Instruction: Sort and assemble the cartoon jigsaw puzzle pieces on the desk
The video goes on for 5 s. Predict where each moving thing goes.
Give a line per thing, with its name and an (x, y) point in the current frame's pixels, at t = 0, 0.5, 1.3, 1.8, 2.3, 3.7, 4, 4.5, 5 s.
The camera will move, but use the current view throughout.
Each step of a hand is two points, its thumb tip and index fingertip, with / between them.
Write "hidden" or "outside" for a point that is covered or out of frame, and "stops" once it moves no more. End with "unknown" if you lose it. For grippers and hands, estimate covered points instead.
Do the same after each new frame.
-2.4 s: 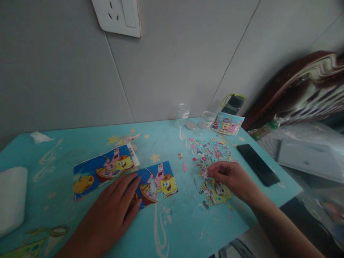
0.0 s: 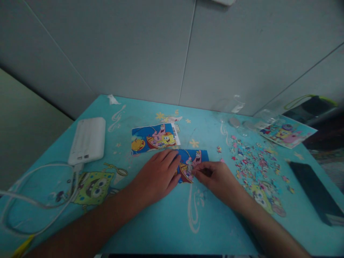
pink jigsaw piece: (222, 161) (222, 161) (222, 161) (222, 161) (222, 161) (221, 163) (220, 162) (191, 162) (193, 161)
right hand: (195, 172)/(192, 175) (197, 169)/(196, 171) (201, 182)/(193, 176) (194, 185)/(189, 180) (195, 183)/(190, 179) (223, 163)/(222, 160) (220, 161)/(219, 162) (193, 162)/(190, 163) (197, 161)/(193, 161)

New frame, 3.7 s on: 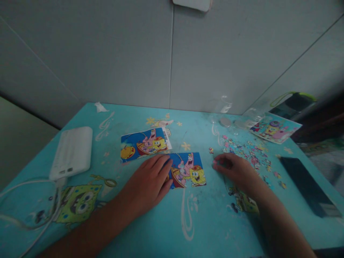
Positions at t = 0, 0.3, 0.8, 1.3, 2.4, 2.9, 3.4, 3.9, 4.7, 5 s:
pink jigsaw piece: (214, 164) (212, 163) (183, 165) (185, 165) (181, 167) (184, 169) stops
left hand: (170, 179)/(174, 163) (171, 179)/(174, 163) (171, 179)/(174, 164) (172, 178)/(175, 164) (171, 178)/(175, 164) (171, 179)/(181, 164) (173, 181)/(179, 170) (173, 180)/(178, 171) (176, 184)/(180, 175) (176, 184)/(181, 175)
right hand: (215, 164)/(215, 161) (212, 163)/(212, 163) (185, 166)/(182, 167) (188, 165)/(184, 164) (184, 168)/(180, 167) (184, 170)/(184, 169) (185, 168)/(184, 169) (189, 173)/(187, 173) (186, 173)/(181, 169) (188, 173)/(183, 170)

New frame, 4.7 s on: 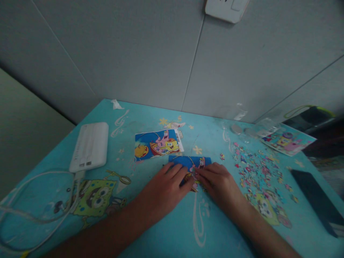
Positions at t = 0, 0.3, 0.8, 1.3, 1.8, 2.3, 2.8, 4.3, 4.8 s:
left hand: (189, 187)/(192, 179) (188, 187)/(193, 179) (188, 187)/(193, 178) (189, 187)/(193, 178) (189, 187)/(194, 177) (189, 187)/(193, 177) (188, 187)/(193, 177) (172, 184)/(183, 179) (166, 181)/(180, 179)
right hand: (198, 177)/(193, 173) (201, 177)/(195, 174) (200, 174)/(193, 171) (197, 173)/(193, 170) (196, 173)/(191, 168) (196, 172)/(193, 170) (196, 172)/(193, 170) (207, 184)/(199, 177) (209, 185)/(199, 173)

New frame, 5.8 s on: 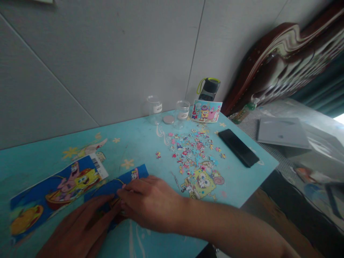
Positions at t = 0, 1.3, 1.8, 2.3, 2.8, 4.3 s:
pink jigsaw piece: (170, 135) hidden (171, 135) (168, 137) (132, 184) (127, 195)
left hand: (101, 227)/(117, 210) (107, 225)/(123, 205) (106, 222)/(124, 203) (105, 220)/(125, 203) (112, 219)/(124, 203) (114, 221)/(125, 203)
right hand: (123, 208)/(121, 198) (163, 147)/(160, 144) (174, 142)/(173, 138) (169, 143)/(170, 140) (131, 186)/(130, 185) (128, 197)/(128, 198)

